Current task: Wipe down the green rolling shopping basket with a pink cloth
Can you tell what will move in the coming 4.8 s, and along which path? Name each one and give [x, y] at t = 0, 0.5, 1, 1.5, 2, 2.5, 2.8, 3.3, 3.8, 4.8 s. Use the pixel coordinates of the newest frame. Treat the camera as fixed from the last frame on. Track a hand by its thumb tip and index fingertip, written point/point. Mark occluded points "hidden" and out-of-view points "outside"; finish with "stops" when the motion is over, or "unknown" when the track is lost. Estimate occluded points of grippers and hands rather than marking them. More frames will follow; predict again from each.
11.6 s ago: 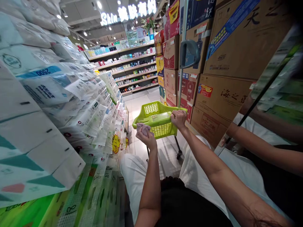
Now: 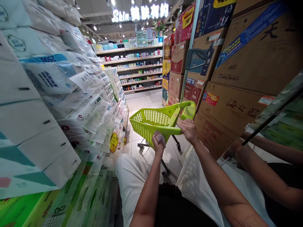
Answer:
pink cloth: [160, 138] [159, 137] [153, 136] [147, 135] [142, 132] [144, 129] [158, 134] [151, 132] [147, 131] [151, 139]
right hand: [180, 125]/[182, 132] [187, 125]/[188, 133] [186, 127]/[187, 133] [186, 127]/[187, 134] [183, 128]/[185, 134] [184, 128]/[186, 134] [185, 128]/[188, 134] [184, 128]/[187, 134] [185, 129]/[188, 135] [184, 127]/[186, 133]

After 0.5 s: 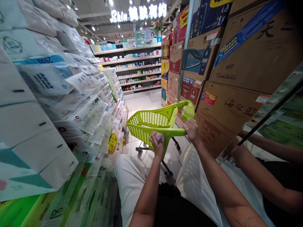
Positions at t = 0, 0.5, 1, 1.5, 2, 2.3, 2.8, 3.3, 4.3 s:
pink cloth: [158, 137] [152, 136] [146, 135] [141, 132] [143, 130] [157, 134] [150, 132] [146, 132] [150, 140]

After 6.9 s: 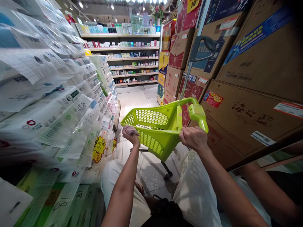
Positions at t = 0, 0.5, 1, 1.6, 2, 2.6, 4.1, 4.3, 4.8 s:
green rolling shopping basket: [159, 127] [159, 127] [159, 127] [161, 126] [162, 126] [162, 127] [167, 130] stops
pink cloth: [131, 131] [127, 131] [133, 129] [164, 132] [172, 132] [167, 132] [143, 137] [148, 140] [138, 142]
left hand: [134, 134]/[128, 132] [129, 130]/[126, 130] [135, 130]/[132, 127] [163, 136]/[166, 129] [166, 137]/[173, 130] [161, 136]/[167, 130] [143, 141]/[145, 135] [152, 144]/[151, 136] [138, 147]/[141, 139]
right hand: [183, 132]/[185, 136] [183, 131]/[185, 135] [184, 131]/[187, 135] [189, 130]/[190, 133] [191, 128]/[191, 132] [189, 128]/[188, 129] [184, 132]/[179, 132] stops

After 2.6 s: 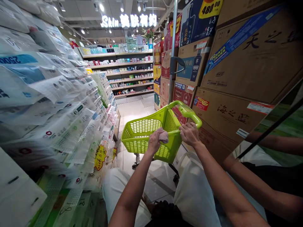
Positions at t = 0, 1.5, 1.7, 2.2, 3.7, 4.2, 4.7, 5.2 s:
pink cloth: [162, 136] [141, 142] [146, 145] [137, 147] [132, 150] [150, 145] [168, 141] [172, 141]
left hand: [157, 140]/[163, 134] [141, 146]/[143, 140] [150, 149]/[148, 141] [137, 152]/[139, 145] [135, 152]/[134, 147] [151, 151]/[150, 143] [168, 146]/[170, 139] [171, 146]/[174, 139]
right hand: [180, 130]/[180, 132] [177, 135]/[173, 135] [177, 135]/[173, 135] [176, 135]/[173, 135] [175, 135]/[175, 136] [179, 134]/[176, 134] [184, 132]/[179, 132] [183, 133]/[178, 132]

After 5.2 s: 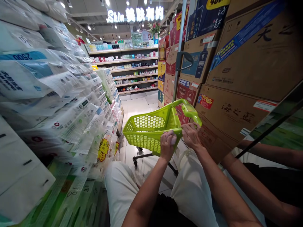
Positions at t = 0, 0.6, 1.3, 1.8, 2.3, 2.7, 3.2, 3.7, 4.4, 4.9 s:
pink cloth: [171, 137] [150, 139] [139, 138] [142, 140] [140, 151] [141, 156] [141, 163] [136, 158] [133, 162] [124, 154]
left hand: [170, 142]/[174, 136] [150, 142]/[150, 135] [142, 139]/[144, 134] [144, 142]/[147, 136] [139, 155]/[139, 148] unknown
right hand: [183, 130]/[178, 129] [184, 130]/[180, 129] [178, 131]/[173, 127] [167, 130]/[166, 130] [165, 133]/[164, 132] [165, 134]/[164, 133] [165, 135]/[164, 134] [166, 136]/[164, 134] [166, 136]/[164, 133] [169, 134]/[168, 133]

